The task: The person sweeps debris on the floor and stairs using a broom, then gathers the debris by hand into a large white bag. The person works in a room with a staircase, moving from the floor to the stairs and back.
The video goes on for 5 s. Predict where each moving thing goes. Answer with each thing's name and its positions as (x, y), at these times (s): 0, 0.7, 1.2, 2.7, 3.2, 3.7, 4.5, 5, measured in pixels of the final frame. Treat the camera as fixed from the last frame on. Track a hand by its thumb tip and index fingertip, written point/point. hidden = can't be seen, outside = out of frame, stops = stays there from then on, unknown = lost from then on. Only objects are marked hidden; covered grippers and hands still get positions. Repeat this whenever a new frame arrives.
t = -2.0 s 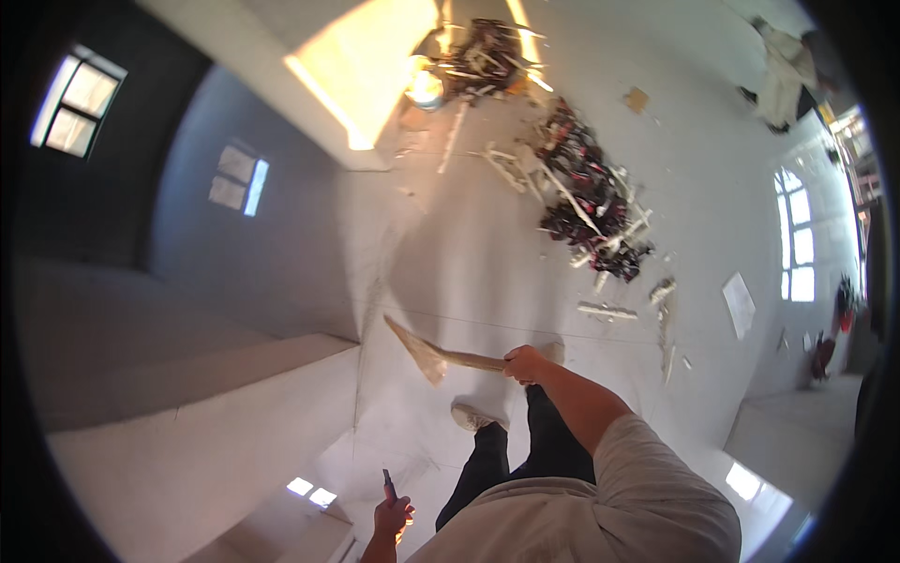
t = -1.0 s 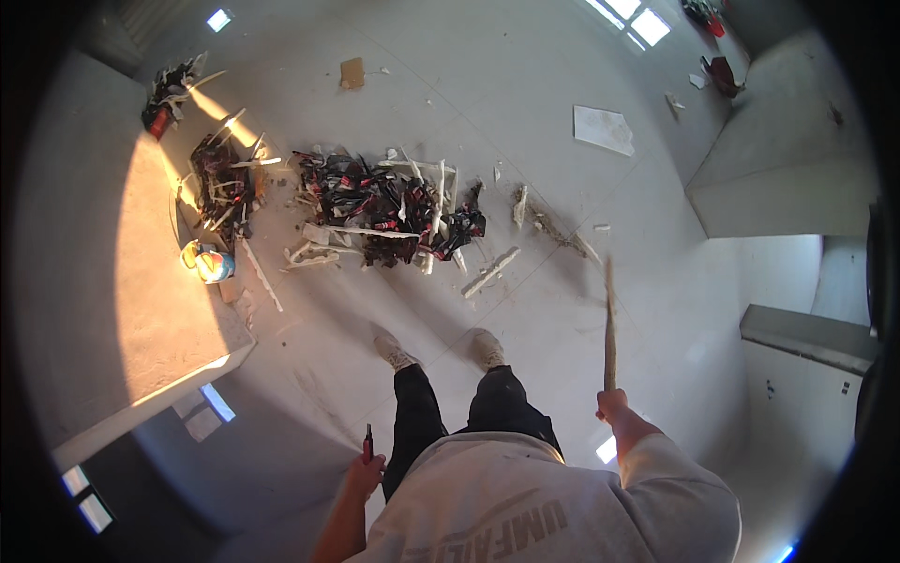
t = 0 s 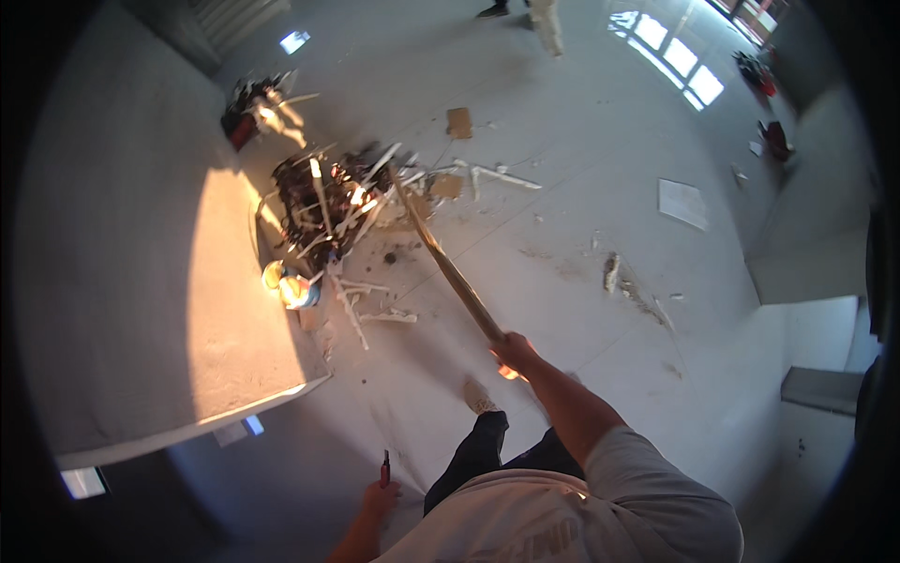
straw broom: (444, 265) (772, 328) (730, 228) (672, 81) (612, 18) outside (400, 4) (233, 104)
red utility knife: (385, 470) (739, 307) (727, 265) (688, 68) (554, 26) (429, 56) (358, 45) (229, 173)
pile of black tape and white foam strips: (352, 200) (351, 190) (351, 190) (351, 190) (351, 190) (351, 190) (351, 190) (217, 105)
brown cardboard piece: (458, 122) (458, 122) (458, 122) (458, 122) (458, 122) outside (342, 91) (342, 91)
left hand: (396, 483)/(396, 490) (745, 317)/(742, 324) (736, 276)/(732, 284) (699, 74)/(699, 79) (567, 28)/(567, 33) (444, 53)/(445, 55) (371, 34)/(377, 39) (236, 163)/(239, 165)
right hand: (490, 347)/(497, 349) (767, 344)/(764, 346) (721, 252)/(719, 254) (680, 95)/(677, 101) (609, 28)/(611, 33) outside (397, 14)/(399, 16) (235, 88)/(238, 90)

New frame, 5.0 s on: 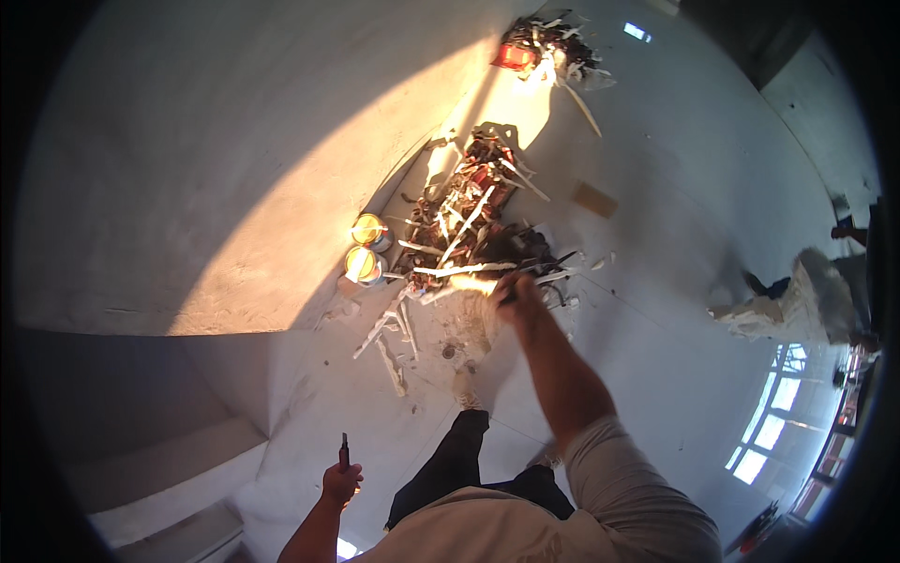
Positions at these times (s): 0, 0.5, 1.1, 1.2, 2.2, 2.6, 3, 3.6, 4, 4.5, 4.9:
straw broom: (478, 298) (434, 153) (320, 355) (334, 320) (427, 207) (404, 399) (515, 198) (701, 288) (640, 189) (599, 52) (712, 165)
red utility knife: (345, 453) (286, 429) (312, 449) (329, 447) (353, 458) (356, 495) (396, 444) (526, 202) (485, 84) (433, 43) (531, 19)
pile of black tape and white foam strips: (471, 232) (378, 116) (531, 86) stops
left hand: (359, 470)/(359, 475) (295, 439)/(297, 446) (325, 454)/(329, 462) (342, 450)/(347, 458) (368, 465)/(372, 471) (372, 504)/(376, 509) (413, 452)/(416, 459) (544, 215)/(540, 224) (492, 91)/(486, 96) (436, 47)/(431, 52) (542, 24)/(538, 29)
right hand: (517, 273)/(513, 282) (433, 227)/(434, 231) (357, 358)/(362, 359) (364, 322)/(367, 324) (484, 253)/(486, 252) (455, 406)/(456, 400) (579, 196)/(580, 196) (704, 342)/(705, 348) (626, 196)/(626, 198) (603, 77)/(609, 84) (700, 168)/(699, 176)

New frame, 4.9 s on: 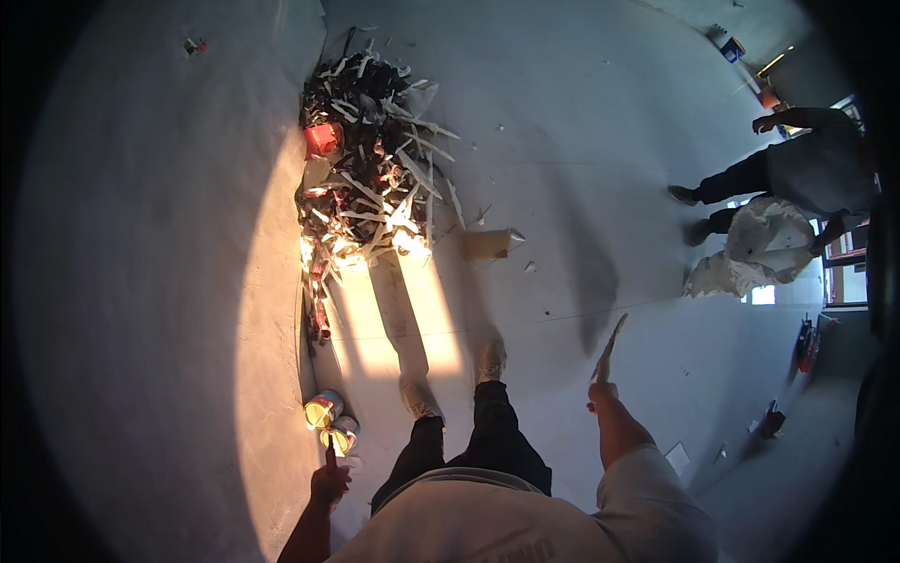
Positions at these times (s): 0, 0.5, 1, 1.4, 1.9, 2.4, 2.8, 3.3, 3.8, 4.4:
straw broom: (606, 358) (532, 167) (648, 350) (685, 553) (714, 555) (770, 502) (783, 488) (797, 467) (822, 424) (811, 435)
red utility knife: (330, 455) (415, 454) (365, 510) outside (723, 547) (782, 468) (824, 398) (830, 408) (835, 366) (839, 377)
brown cardboard piece: (485, 245) (503, 204) (517, 340) hidden hidden hidden hidden hidden hidden hidden
left hand: (348, 469)/(349, 473) (436, 469)/(436, 476) (392, 536)/(381, 510) outside/(569, 560) (723, 545)/(719, 538) (776, 477)/(773, 473) (821, 406)/(821, 406) (828, 413)/(828, 411) (835, 370)/(835, 369) (838, 380)/(838, 380)
right hand: (589, 385)/(590, 388) (541, 224)/(538, 227) (654, 458)/(657, 463) outside outside (750, 531)/(745, 534) (776, 502)/(774, 504) (793, 479)/(791, 480) (820, 431)/(819, 432) (811, 439)/(809, 440)

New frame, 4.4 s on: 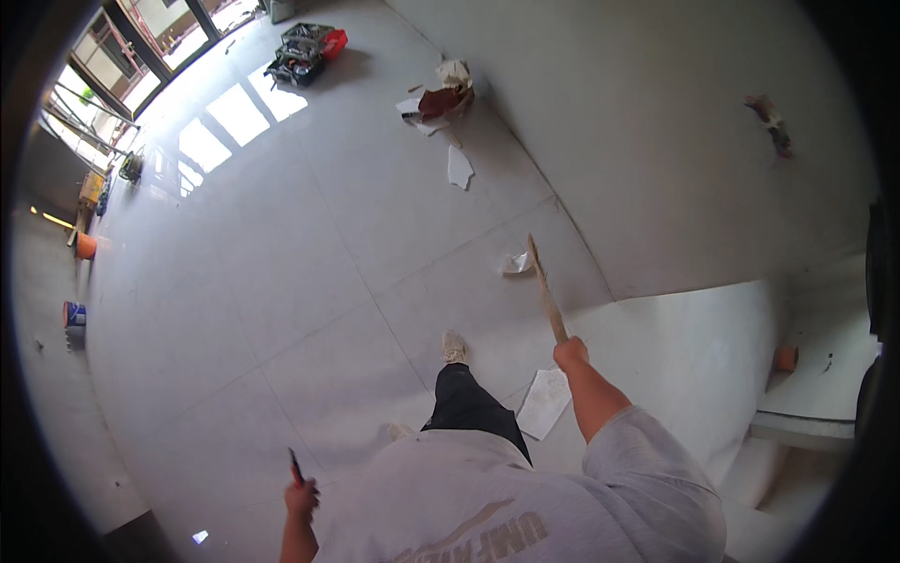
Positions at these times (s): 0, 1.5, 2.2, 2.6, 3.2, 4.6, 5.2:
straw broom: (547, 296) (295, 486) outside outside outside outside outside
red utility knife: (295, 467) outside outside outside outside outside outside
crumpled shiny plastic wrapper: (517, 263) (281, 484) outside outside outside hidden hidden
left hand: (312, 481)/(312, 486) outside outside outside outside outside outside
right hand: (564, 346)/(568, 345) (323, 499)/(326, 498) outside outside outside outside outside

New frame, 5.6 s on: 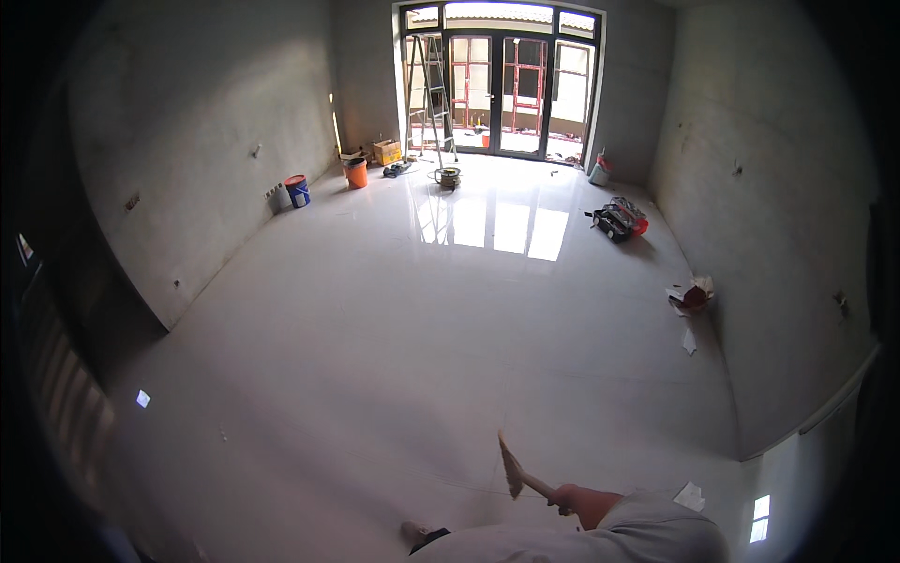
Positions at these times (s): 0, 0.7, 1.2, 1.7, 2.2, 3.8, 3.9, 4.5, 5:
straw broom: (520, 474) (408, 397) (279, 317) (207, 313) (178, 330) (73, 338) (72, 339) (46, 339) (42, 326)
red utility knife: outside (249, 459) (277, 502) (166, 422) (167, 428) (76, 405) (71, 401) (54, 391) hidden
left hand: outside (253, 463)/(259, 467) (288, 504)/(291, 509) (171, 427)/(174, 428) (170, 421)/(174, 421) (77, 404)/(78, 405) (72, 399)/(72, 401) (57, 394)/(56, 399) (44, 383)/(44, 384)
right hand: (548, 505)/(553, 503) (421, 412)/(431, 413) (305, 320)/(310, 320) (218, 311)/(224, 311) (185, 314)/(187, 311) (80, 329)/(83, 326) (79, 330)/(82, 327) (54, 337)/(57, 336) (45, 324)/(47, 324)

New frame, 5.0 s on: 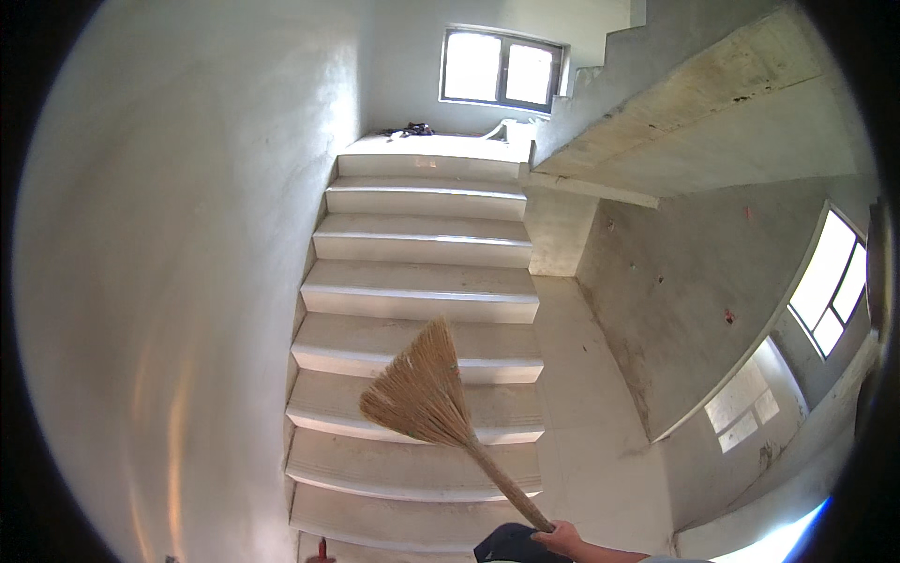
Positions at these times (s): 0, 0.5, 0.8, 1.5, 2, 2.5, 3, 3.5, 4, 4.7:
straw broom: (461, 434) (492, 349) (493, 265) (481, 201) (483, 122) (502, 85) (515, 47) (543, 55) (586, 68) (592, 59)
red utility knife: (322, 549) (335, 482) (279, 489) (336, 255) (351, 191) (365, 142) hidden hidden hidden (429, 66)
left hand: (334, 561)/(324, 551) (342, 490)/(337, 501) (291, 498)/(295, 502) (343, 265)/(344, 258) (325, 225)/(325, 221) (369, 143)/(368, 144) (396, 105)/(388, 114) (379, 98)/(376, 108) (400, 68)/(389, 72) (431, 65)/(428, 67)
right hand: (535, 536)/(542, 533) (538, 462)/(546, 467) (515, 368)/(521, 374) (505, 268)/(508, 277) (488, 159)/(490, 169) (501, 106)/(497, 111) (508, 63)/(510, 67) (525, 64)/(529, 68) (578, 77)/(587, 80) (563, 58)/(575, 66)

